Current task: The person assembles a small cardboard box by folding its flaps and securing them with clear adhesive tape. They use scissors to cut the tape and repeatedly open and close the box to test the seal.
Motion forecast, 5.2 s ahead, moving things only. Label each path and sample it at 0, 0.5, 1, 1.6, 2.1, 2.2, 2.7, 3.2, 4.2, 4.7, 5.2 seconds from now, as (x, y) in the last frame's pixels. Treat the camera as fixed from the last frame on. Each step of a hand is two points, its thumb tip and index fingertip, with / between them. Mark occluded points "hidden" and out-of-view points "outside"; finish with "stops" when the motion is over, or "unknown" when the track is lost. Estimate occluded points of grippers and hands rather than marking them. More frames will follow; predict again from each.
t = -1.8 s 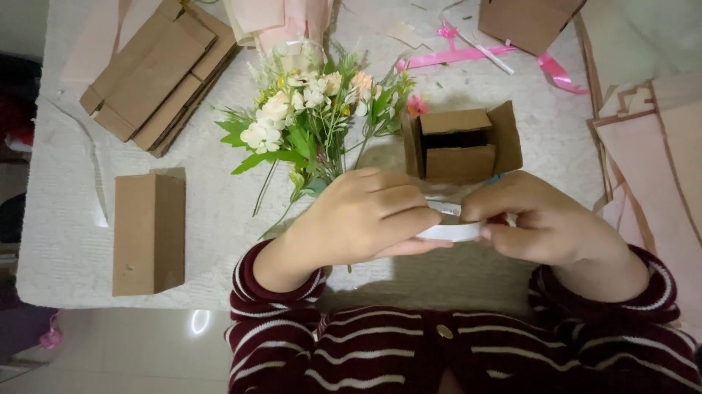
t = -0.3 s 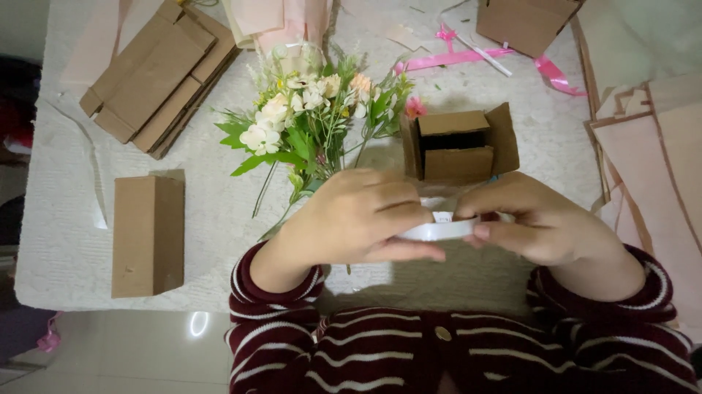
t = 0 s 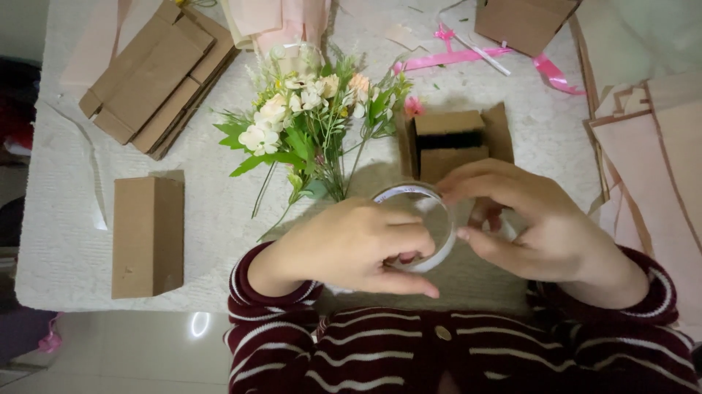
roll of clear tape: (412, 227) (416, 232) (441, 264) (471, 271) (484, 288) (488, 297) (465, 314) (468, 300) (474, 269) (467, 256) (448, 248)
blue-handled scissors: (496, 180) (496, 180) (496, 180) (496, 180) (496, 180) (496, 180) (496, 180) (496, 180) (498, 193) (501, 194) (581, 131)
small pink ribbon scrap: hidden hidden (504, 128) (504, 128) (504, 128) (504, 128) (504, 128) (504, 128) (504, 128) (504, 128) (537, 47)
left hand: (433, 295)/(413, 258) (443, 296)/(424, 269) (428, 325)/(419, 314) (466, 301)/(510, 235) (477, 361)/(528, 245) (478, 365)/(529, 217) (430, 377)/(539, 245) (443, 364)/(531, 235) (454, 327)/(508, 205) (459, 315)/(481, 154) (440, 313)/(459, 138)
right hand: (461, 229)/(441, 199) (467, 230)/(464, 230) (521, 202)/(526, 222) (624, 177)/(614, 189) (583, 161)/(581, 170) (576, 164)/(568, 174) (564, 204)/(555, 215) (571, 228)/(546, 226) (494, 199)/(478, 155) (492, 194)/(478, 113) (592, 144)/(577, 120)

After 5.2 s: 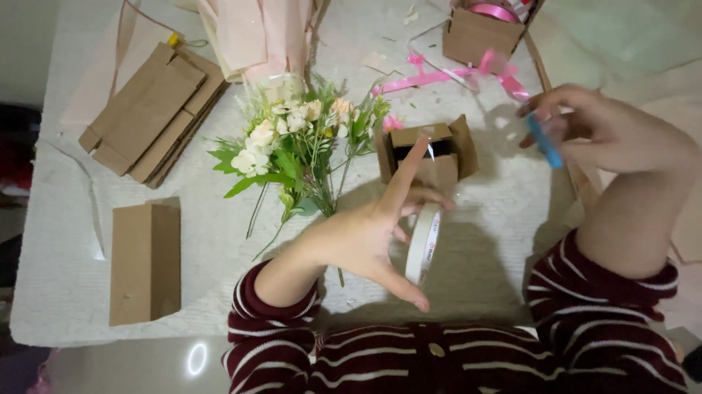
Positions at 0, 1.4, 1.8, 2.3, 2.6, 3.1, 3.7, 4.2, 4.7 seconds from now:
roll of clear tape: (423, 244) (422, 248) (425, 251) (426, 254) (426, 253) (419, 250) (339, 238) (380, 270) (380, 270)
blue-handled scissors: (540, 136) (552, 235) (549, 232) (548, 233) (542, 232) (570, 233) (495, 147) hidden hidden
small pink ribbon scrap: (491, 66) (468, 228) (458, 225) (466, 204) (460, 205) (468, 202) (446, 114) stops
left hand: (422, 306)/(423, 145) (425, 310)/(427, 153) (423, 315)/(440, 168) (424, 323)/(469, 195) (422, 317)/(460, 192) (416, 315)/(445, 187) (341, 290)/(391, 186) (384, 245)/(384, 168) (433, 244)/(446, 229)
right hand: (550, 146)/(534, 126) (587, 263)/(511, 213) (579, 255)/(512, 213) (574, 257)/(504, 220) (567, 250)/(499, 218) (591, 254)/(534, 216) (488, 171)/(480, 134) (481, 154)/(466, 137) (457, 220)/(459, 193)

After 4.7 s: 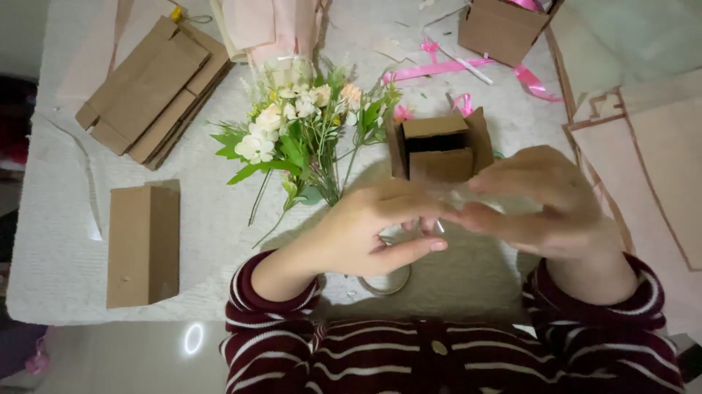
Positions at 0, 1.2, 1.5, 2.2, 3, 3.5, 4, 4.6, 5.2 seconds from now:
small cardboard box with flaps: (440, 150) (440, 150) (441, 152) (449, 163) (454, 161) (454, 164) (454, 163) (456, 164) (463, 167)
left hand: (442, 239)/(456, 224) (446, 180)/(431, 131) (440, 167)/(402, 97) (436, 179)/(435, 140) (438, 177)/(435, 143) (443, 178)/(438, 150) (443, 177)/(438, 149) (447, 182)/(438, 148) (449, 189)/(443, 156)
right hand: (467, 215)/(473, 187) (519, 209)/(541, 199) (520, 203)/(537, 184) (494, 177)/(503, 171) (482, 170)/(485, 165) (475, 170)/(472, 154) (475, 167)/(480, 140) (465, 198)/(470, 146) (487, 124)/(482, 132)

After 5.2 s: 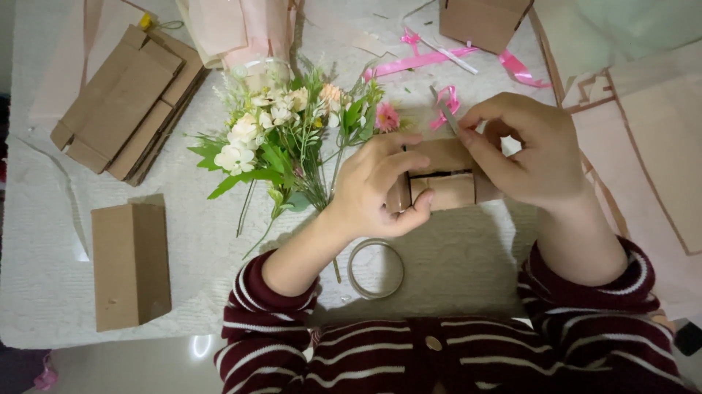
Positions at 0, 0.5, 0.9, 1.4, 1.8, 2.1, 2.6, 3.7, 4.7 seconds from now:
roll of clear tape: (376, 268) (376, 268) (376, 268) (376, 268) (376, 268) (376, 268) (376, 268) (376, 268) (382, 253)
small cardboard box with flaps: (442, 173) (441, 172) (439, 168) (441, 176) (444, 193) (442, 175) (430, 151) (428, 148) (426, 162)
left hand: (431, 194)/(423, 161) (430, 191)/(423, 162) (428, 187)/(421, 158) (433, 196)/(430, 168) (434, 205)/(437, 185) (431, 193)/(425, 163) (411, 162)/(400, 136) (414, 156)/(397, 124) (384, 222)/(388, 226)
right hand: (467, 124)/(462, 132) (460, 127)/(453, 126) (456, 125)/(451, 120) (452, 131)/(444, 102) (440, 149)/(426, 122) (446, 115)/(440, 100) (448, 199)/(428, 126) (451, 183)/(442, 148) (460, 217)/(467, 159)

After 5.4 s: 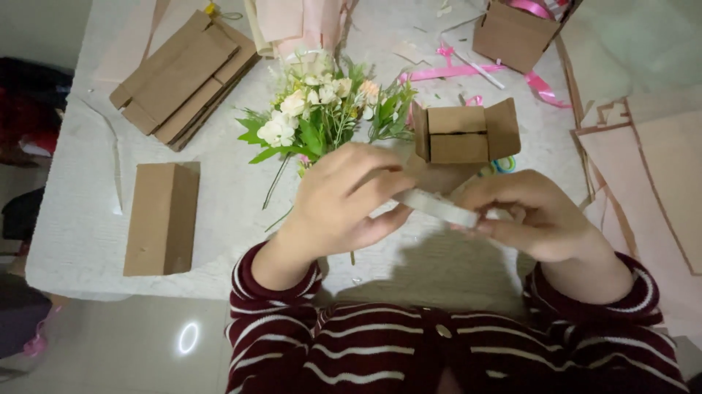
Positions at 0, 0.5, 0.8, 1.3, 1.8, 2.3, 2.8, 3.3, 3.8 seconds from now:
roll of clear tape: (434, 206) (433, 222) (436, 229) (424, 208) (425, 206) (442, 253) (435, 231) (432, 225) (429, 232)
left hand: (412, 195)/(407, 182) (437, 267)/(415, 233) (457, 288)/(463, 224) (458, 250)/(437, 209) (463, 239)/(440, 204) (463, 315)/(464, 213) (440, 245)/(475, 224) (465, 245)/(450, 223) (448, 230)/(455, 235)
right hand: (477, 225)/(456, 228) (468, 225)/(465, 224) (470, 225)/(457, 219) (474, 196)/(463, 193) (467, 201)/(470, 198) (514, 220)/(526, 234) (542, 184)/(542, 203) (516, 181)/(525, 187) (540, 117)/(555, 115)

